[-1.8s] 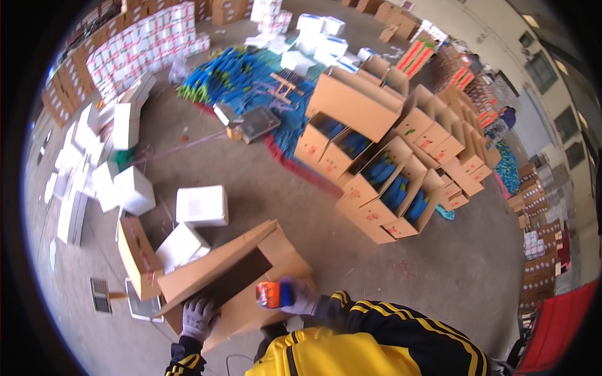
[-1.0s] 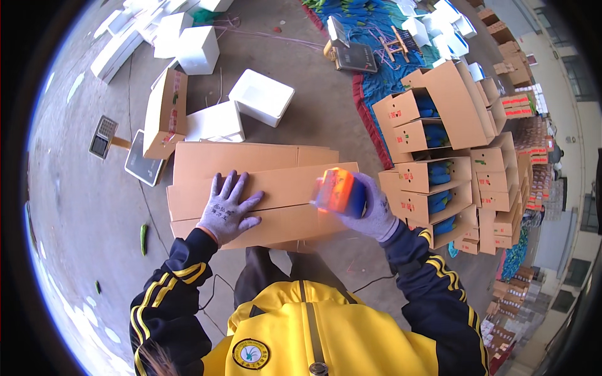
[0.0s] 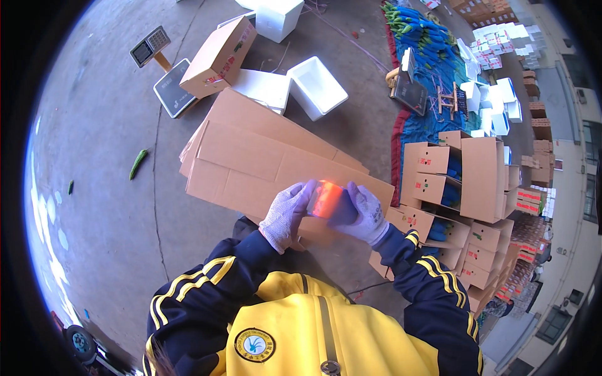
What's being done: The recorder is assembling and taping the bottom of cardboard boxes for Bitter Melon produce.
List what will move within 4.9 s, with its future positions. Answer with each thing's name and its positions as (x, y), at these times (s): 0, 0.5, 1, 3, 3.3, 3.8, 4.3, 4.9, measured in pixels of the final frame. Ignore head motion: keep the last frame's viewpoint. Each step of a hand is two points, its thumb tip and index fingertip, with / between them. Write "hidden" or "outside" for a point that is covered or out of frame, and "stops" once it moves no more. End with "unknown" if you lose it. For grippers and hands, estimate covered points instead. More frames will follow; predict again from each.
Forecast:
orange and blue tape dispenser: (331, 203) (301, 193) (228, 173) hidden (366, 231) (442, 141) (353, 198) (361, 192)
brown cardboard produce box: (282, 183) (273, 176) (272, 179) (290, 186) (290, 189) (354, 47) (325, 41) (325, 41)
brown cardboard produce box: (277, 127) (277, 127) (277, 127) (277, 127) (277, 127) (277, 127) (259, 171) (261, 171)
left hand: (315, 226)/(315, 184) (270, 167)/(272, 177) (197, 156)/(199, 164) (294, 193)/(300, 170) (261, 160)/(258, 127) (194, 25)/(189, 17) (185, 132)/(179, 124) (186, 114)/(179, 110)
right hand: (330, 225)/(343, 184) (317, 221)/(307, 178) (241, 196)/(232, 167) (361, 225)/(363, 221) (364, 228)/(367, 222) (437, 149)/(458, 144) (358, 204)/(355, 200) (354, 206)/(380, 188)

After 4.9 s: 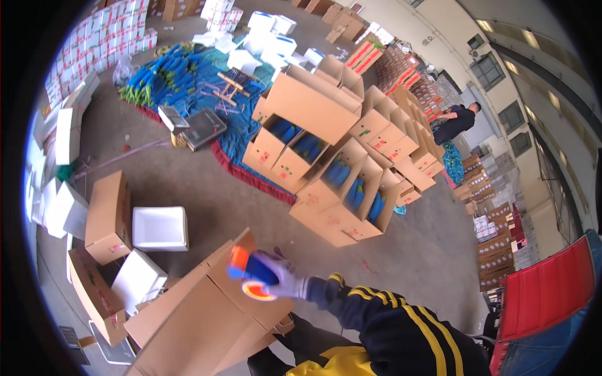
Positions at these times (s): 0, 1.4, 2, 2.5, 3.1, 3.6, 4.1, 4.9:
orange and blue tape dispenser: (252, 273) outside (264, 375) (311, 249) (246, 291) (268, 320) (256, 320) (224, 347)
brown cardboard produce box: (207, 324) (236, 330) (197, 330) (212, 316) (213, 329) (217, 323) (220, 320) (222, 321)
left hand: (140, 365)/(136, 366) outside outside outside/(149, 365) outside (177, 338)/(158, 316) (219, 345)/(194, 329) (193, 358)/(198, 357)
right hand: (263, 284)/(255, 252) outside (287, 371)/(249, 366) (319, 271)/(317, 238) (265, 301)/(246, 275) (283, 322)/(261, 307) (277, 321)/(240, 308) (252, 341)/(218, 344)

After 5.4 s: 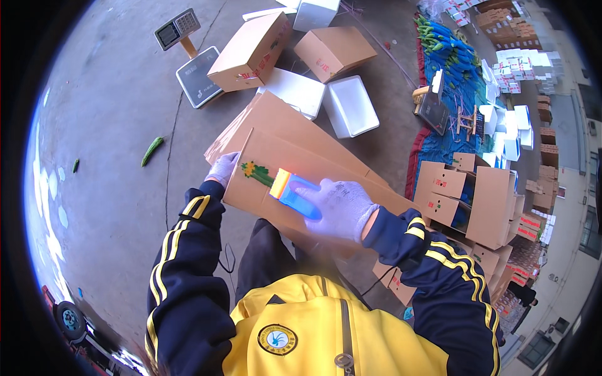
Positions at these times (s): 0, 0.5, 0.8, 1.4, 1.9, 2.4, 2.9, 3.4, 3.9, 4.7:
orange and blue tape dispenser: (295, 194) (330, 199) (402, 236) (438, 256) (390, 231) (398, 245) (440, 186) (394, 226) (422, 234) (307, 240)
brown cardboard produce box: (315, 193) (335, 199) (330, 195) (303, 186) (293, 178) (305, 191) (370, 52) (363, 51) stops
brown cardboard produce box: (301, 133) (301, 133) (301, 133) (301, 133) (301, 133) (301, 133) (301, 133) (316, 186) (317, 192) (338, 217)
left hand: (239, 153)/(241, 157) (285, 148)/(266, 133) (276, 142)/(258, 127) (358, 222)/(367, 203) (351, 216)/(362, 198) (259, 150)/(231, 125) (245, 67)/(244, 66) (252, 122)/(241, 122) (198, 120)/(207, 115) (258, 171)/(260, 166)
right hand: (313, 216)/(300, 185) (344, 221)/(335, 196) (409, 256)/(402, 231) (445, 273)/(438, 253) (394, 244)/(394, 235) (398, 239)/(402, 231) (437, 191)/(450, 183) (400, 230)/(399, 223) (411, 241)/(426, 224) (312, 262)/(321, 225)

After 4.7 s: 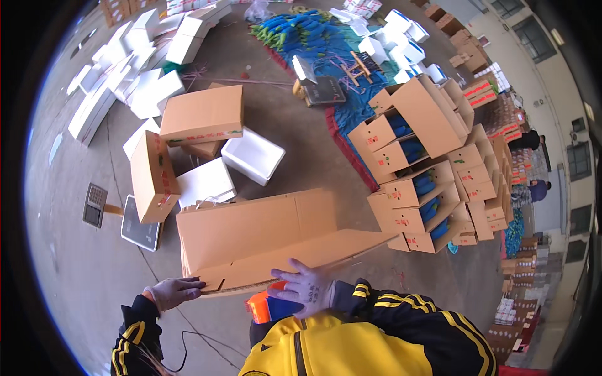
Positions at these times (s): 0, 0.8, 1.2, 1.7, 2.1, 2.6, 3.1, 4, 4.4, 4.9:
orange and blue tape dispenser: (273, 305) (288, 312) (390, 231) (304, 241) (318, 279) (338, 280) (301, 262) (234, 284) (234, 282) (343, 249)
brown cardboard produce box: (287, 263) (255, 258) (270, 262) (271, 262) (269, 252) (270, 263) (269, 260) (256, 260) (255, 261) (273, 262)
left hand: (199, 292)/(202, 284) (159, 281)/(154, 278) (204, 297)/(179, 261) (249, 317)/(228, 292) (238, 274)/(228, 263) (250, 269)/(251, 247) (269, 268)/(264, 251) (182, 275)/(186, 277) (195, 266)/(189, 264) (198, 269)/(184, 270)
right hand: (295, 313)/(269, 289) (305, 326)/(280, 303) (383, 257)/(387, 223) (320, 251)/(308, 227) (335, 288)/(322, 259) (350, 287)/(340, 268) (321, 270)/(299, 246) (253, 295)/(234, 275) (252, 287)/(238, 271) (360, 257)/(339, 244)

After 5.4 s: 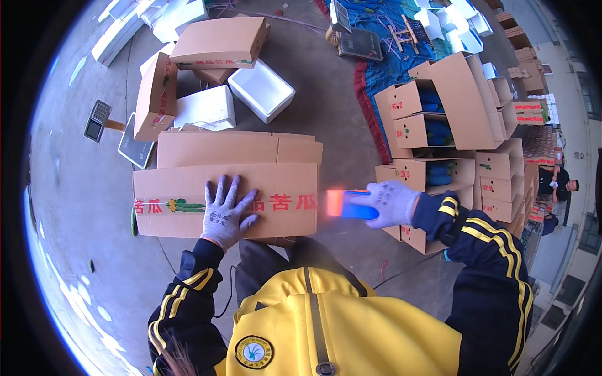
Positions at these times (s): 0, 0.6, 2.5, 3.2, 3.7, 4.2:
orange and blue tape dispenser: (351, 204) hidden (272, 188) (219, 248) (217, 240) (234, 265)
brown cardboard produce box: (226, 202) (222, 202) (208, 67) stops
brown cardboard produce box: (238, 149) (238, 149) (191, 200) (252, 209) (246, 206) (230, 186)
left hand: (252, 216)/(251, 191) (252, 216)/(251, 190) (116, 196)/(125, 188) (139, 196)/(145, 194) (140, 203)/(149, 194) (159, 201)/(140, 178)
right hand: (369, 222)/(347, 196) (319, 204)/(323, 200) (281, 214)/(280, 164) (238, 263)/(215, 227) (236, 258)/(211, 224) (256, 274)/(227, 245)

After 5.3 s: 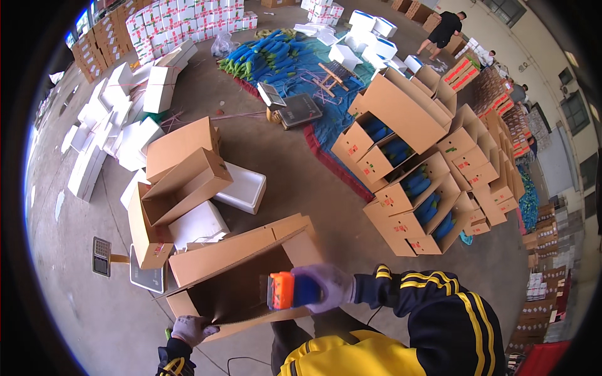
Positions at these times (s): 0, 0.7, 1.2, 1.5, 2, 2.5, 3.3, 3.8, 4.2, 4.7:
orange and blue tape dispenser: (293, 290) (292, 313) (307, 311) (339, 231) (297, 260) (283, 291) (224, 318) (219, 321) (318, 275) (340, 251)
brown cardboard produce box: (249, 287) (250, 288) (259, 288) (258, 289) (257, 291) (247, 297) (240, 299) (246, 293) (258, 297) (261, 288)
left hand: (222, 329)/(212, 323) (221, 288)/(219, 270) (256, 301)/(247, 278) (259, 303)/(249, 282) (261, 301)/(251, 281) (231, 301)/(241, 290) (189, 317)/(193, 318) (209, 311)/(196, 309) (196, 313)/(185, 313) (297, 291)/(286, 274)
right hand: (305, 303)/(291, 274) (311, 322)/(292, 299) (326, 311)/(304, 291) (340, 244)/(336, 229) (308, 276)/(295, 251) (303, 293)/(276, 276) (242, 326)/(222, 311) (236, 326)/(222, 313) (335, 282)/(305, 273) (365, 254)/(336, 247)

